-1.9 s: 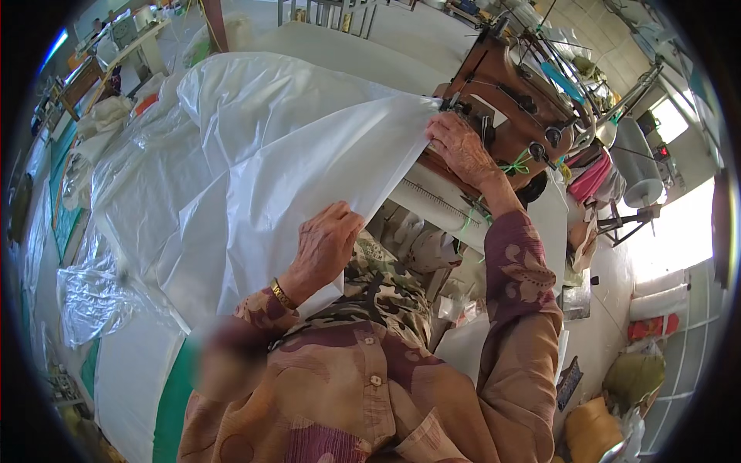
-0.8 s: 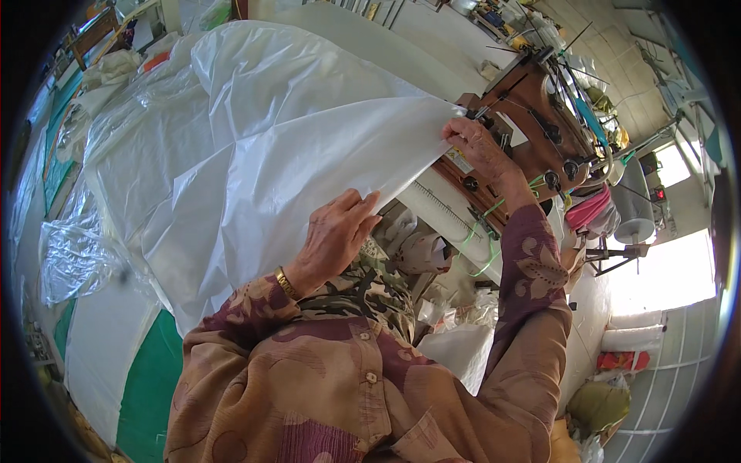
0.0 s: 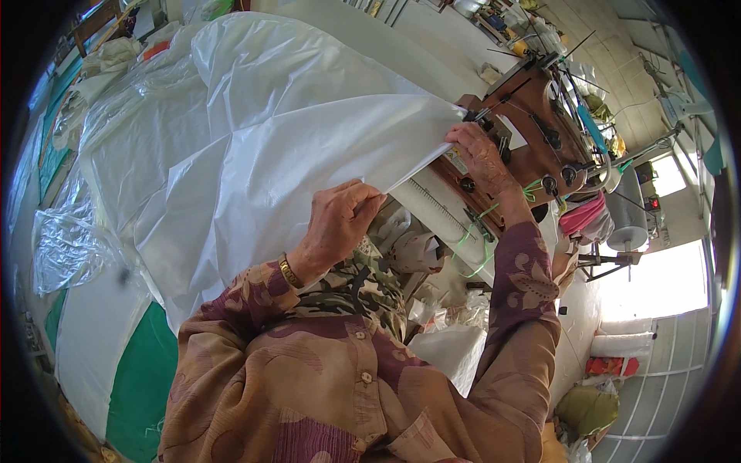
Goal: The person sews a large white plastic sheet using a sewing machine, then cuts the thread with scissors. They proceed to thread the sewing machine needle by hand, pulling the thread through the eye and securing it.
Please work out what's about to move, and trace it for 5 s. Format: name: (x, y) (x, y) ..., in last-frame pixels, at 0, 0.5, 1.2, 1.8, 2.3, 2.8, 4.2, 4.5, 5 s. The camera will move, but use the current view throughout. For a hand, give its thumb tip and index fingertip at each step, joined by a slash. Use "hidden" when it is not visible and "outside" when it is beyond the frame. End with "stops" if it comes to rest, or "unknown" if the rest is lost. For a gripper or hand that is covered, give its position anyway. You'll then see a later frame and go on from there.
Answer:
large white plastic sheet: (264, 154) (263, 152) (263, 155) (274, 149) (274, 144) (291, 134) (307, 129) (321, 125) (324, 126)
left hand: (383, 197)/(377, 198) (371, 185)/(372, 180) (376, 212)/(380, 200) (378, 233)/(390, 220) (377, 235)/(391, 218) (374, 227)/(385, 213) (397, 205)/(406, 193) (397, 205)/(408, 192) (401, 195)/(411, 183)
right hand: (457, 145)/(451, 138) (456, 138)/(453, 136) (451, 138)/(449, 131) (452, 144)/(466, 139) (453, 147)/(462, 136) (439, 149)/(452, 131) (447, 151)/(457, 135) stops

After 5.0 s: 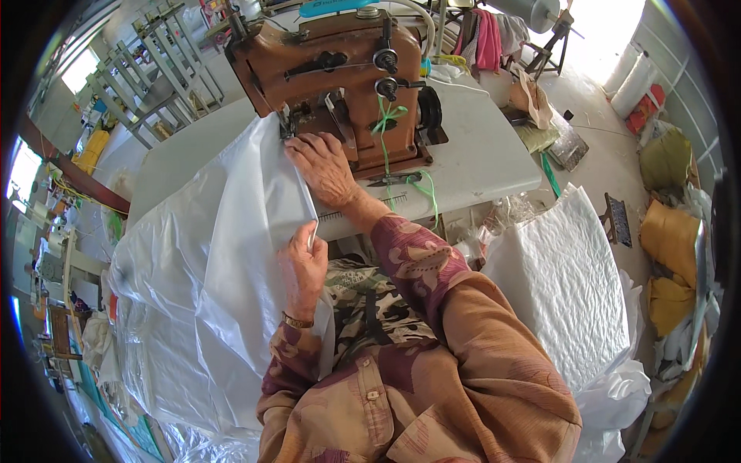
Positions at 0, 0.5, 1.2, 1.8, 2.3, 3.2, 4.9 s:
large white plastic sheet: (214, 272) (214, 271) (205, 272) (195, 266) (197, 262) (193, 265) (194, 273)
left hand: (314, 237)/(310, 222) (310, 224)/(306, 208) (308, 227)/(305, 211) (302, 209)/(300, 192) (300, 188)/(296, 175) (298, 183)/(294, 177) (300, 177)/(295, 171)

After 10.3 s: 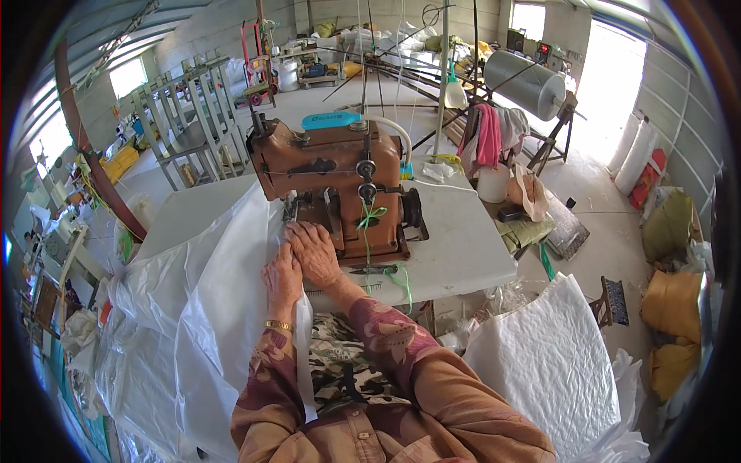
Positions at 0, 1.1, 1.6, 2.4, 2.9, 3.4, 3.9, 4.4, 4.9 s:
large white plastic sheet: (192, 313) (217, 350) (223, 351) (229, 348) (225, 354) (227, 352) (221, 361) (227, 361) (219, 364)
left hand: (294, 259)/(290, 246) (285, 371)/(279, 364) (266, 377)/(259, 362) (290, 381)/(281, 375) (294, 370)/(282, 361) (269, 384)/(263, 375) (293, 406)/(290, 402) (296, 394)/(295, 404) (284, 399)/(282, 401)
right hand: (293, 251)/(289, 230) (323, 338)/(327, 324) (344, 374)/(345, 372) (302, 369)/(306, 369) (324, 383)/(321, 384) (323, 390)/(322, 388) (304, 419)/(308, 416) (311, 428)/(306, 421) (366, 384)/(367, 381)

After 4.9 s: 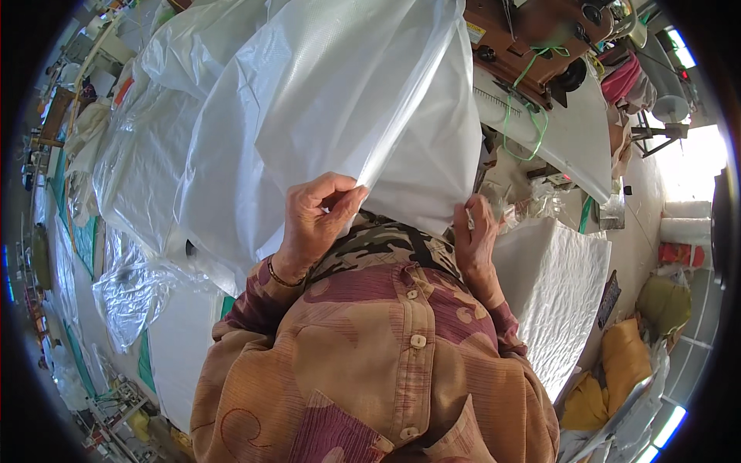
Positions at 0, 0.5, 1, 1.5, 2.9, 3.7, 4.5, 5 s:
large white plastic sheet: (278, 118) (264, 131) (267, 124) (259, 69) (264, 140) (259, 132) (258, 102) (282, 63)
left hand: (364, 191)/(359, 193) (381, 199)/(375, 197) (372, 199)/(371, 198) (286, 121)/(290, 115) (374, 176)/(370, 158) (364, 179)/(366, 157) (381, 182)/(393, 171) (376, 169)/(385, 161)
right hand: (457, 211)/(459, 209) (392, 238)/(392, 231) (364, 263)/(368, 254) (309, 97)/(315, 91) (396, 140)/(388, 129) (417, 86)/(415, 81) (438, 31)/(453, 38) (433, 34)/(437, 51)

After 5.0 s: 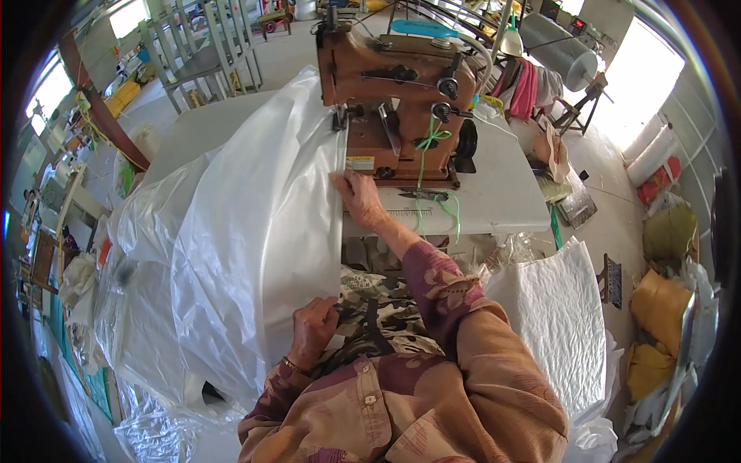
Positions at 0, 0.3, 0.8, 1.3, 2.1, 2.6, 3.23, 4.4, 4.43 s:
large white plastic sheet: (229, 249) (233, 237) (214, 221) (211, 227) (207, 239) (212, 234) (210, 239) (219, 245) (221, 247)
left hand: (331, 309)/(335, 300) (327, 292)/(331, 282) (324, 241)/(327, 228) (325, 195)/(327, 188) (325, 193)/(325, 180) (328, 193)/(326, 181) (330, 193)/(328, 179) (323, 189)/(322, 173) (323, 191)/(322, 175)
right hand: (332, 177)/(343, 188) (327, 181)/(337, 191) (322, 184)/(325, 183) (329, 172)/(330, 181) (330, 170)/(330, 181) (329, 173)/(331, 183) (332, 173)/(332, 181) (430, 206)/(431, 199) (433, 202)/(435, 195)

